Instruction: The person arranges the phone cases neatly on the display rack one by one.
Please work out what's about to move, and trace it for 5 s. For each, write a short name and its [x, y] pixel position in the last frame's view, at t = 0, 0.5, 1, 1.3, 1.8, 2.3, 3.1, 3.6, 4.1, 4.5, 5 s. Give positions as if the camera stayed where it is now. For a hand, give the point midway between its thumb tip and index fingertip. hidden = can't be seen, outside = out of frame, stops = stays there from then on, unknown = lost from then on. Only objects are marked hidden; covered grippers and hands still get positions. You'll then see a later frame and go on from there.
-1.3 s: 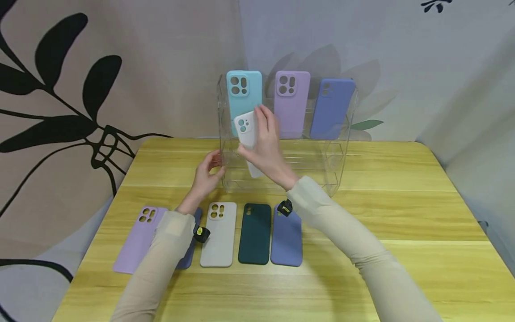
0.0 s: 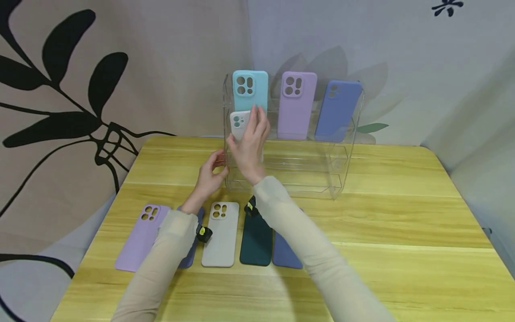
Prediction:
left hand: [222, 159] [223, 159] [222, 159] [223, 159] [223, 159] [223, 159] [223, 159] [223, 159] [221, 164] [189, 181] [154, 207]
right hand: [239, 120] [242, 122] [242, 125] [248, 135] [267, 151] [295, 158] [347, 159] stops

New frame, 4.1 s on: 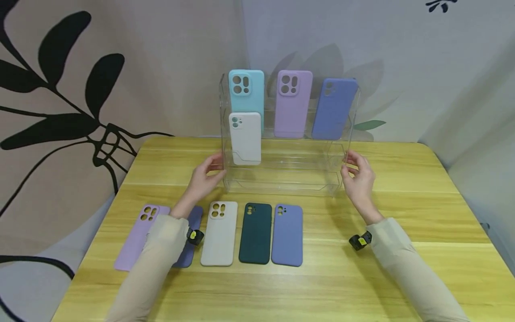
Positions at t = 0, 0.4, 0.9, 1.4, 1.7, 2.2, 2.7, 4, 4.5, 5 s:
lilac phone case: [142, 238] [142, 238] [142, 238] [144, 238] [145, 235] [168, 220] [207, 203] [285, 137] [288, 129] [288, 134]
left hand: [219, 163] [187, 181] [152, 207] [149, 216] [149, 212] [170, 196] [208, 180] [282, 119] [284, 110] [284, 116]

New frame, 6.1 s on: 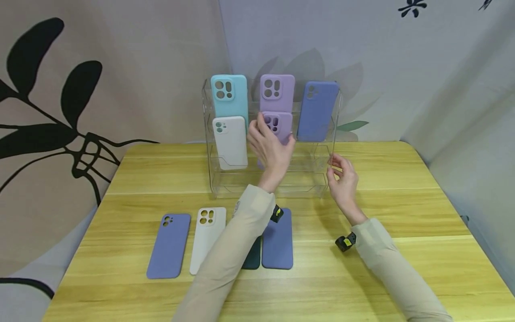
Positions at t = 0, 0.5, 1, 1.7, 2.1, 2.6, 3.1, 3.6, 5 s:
periwinkle blue phone case: [169, 245] [169, 245] [169, 245] [169, 245] [169, 245] [169, 245] [170, 246] [171, 240] [232, 206]
left hand: [271, 123] [265, 127] [243, 147] [197, 184] [178, 199] [173, 215] [172, 222] [173, 214] [235, 182]

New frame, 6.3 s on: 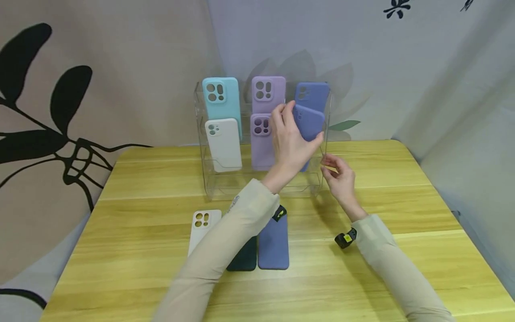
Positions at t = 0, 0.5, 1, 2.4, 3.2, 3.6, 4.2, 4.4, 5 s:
periwinkle blue phone case: [304, 138] [310, 129] [308, 137] [306, 144] stops
left hand: [302, 117] [309, 107] [307, 117] [305, 125] [256, 167] [226, 187] [207, 213] [206, 217] [206, 221]

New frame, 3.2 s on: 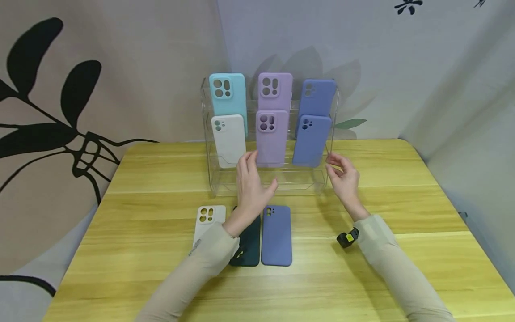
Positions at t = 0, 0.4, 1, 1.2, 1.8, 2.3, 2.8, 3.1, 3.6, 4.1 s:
cream phone case with large camera cutout: [208, 238] [208, 238] [208, 238] [208, 238] [206, 237] [216, 225] [227, 214] [240, 177] [235, 159] [233, 166]
left hand: [261, 164] [231, 184] [211, 208] [211, 213] [210, 217] [217, 201] [227, 187] [235, 154] [229, 140] [229, 151]

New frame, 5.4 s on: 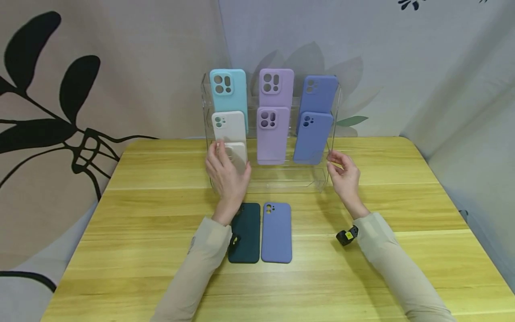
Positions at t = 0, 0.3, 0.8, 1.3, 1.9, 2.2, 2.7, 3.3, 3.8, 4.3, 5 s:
dark green phone case: [245, 233] [245, 233] [245, 233] [245, 233] [244, 233] [240, 234] [238, 231] [265, 216] [285, 172] [278, 157] [274, 165]
left hand: [231, 151] [235, 167] [244, 199] [243, 210] [246, 215] [241, 218] [239, 217] [264, 199] [282, 158] [274, 143] [270, 153]

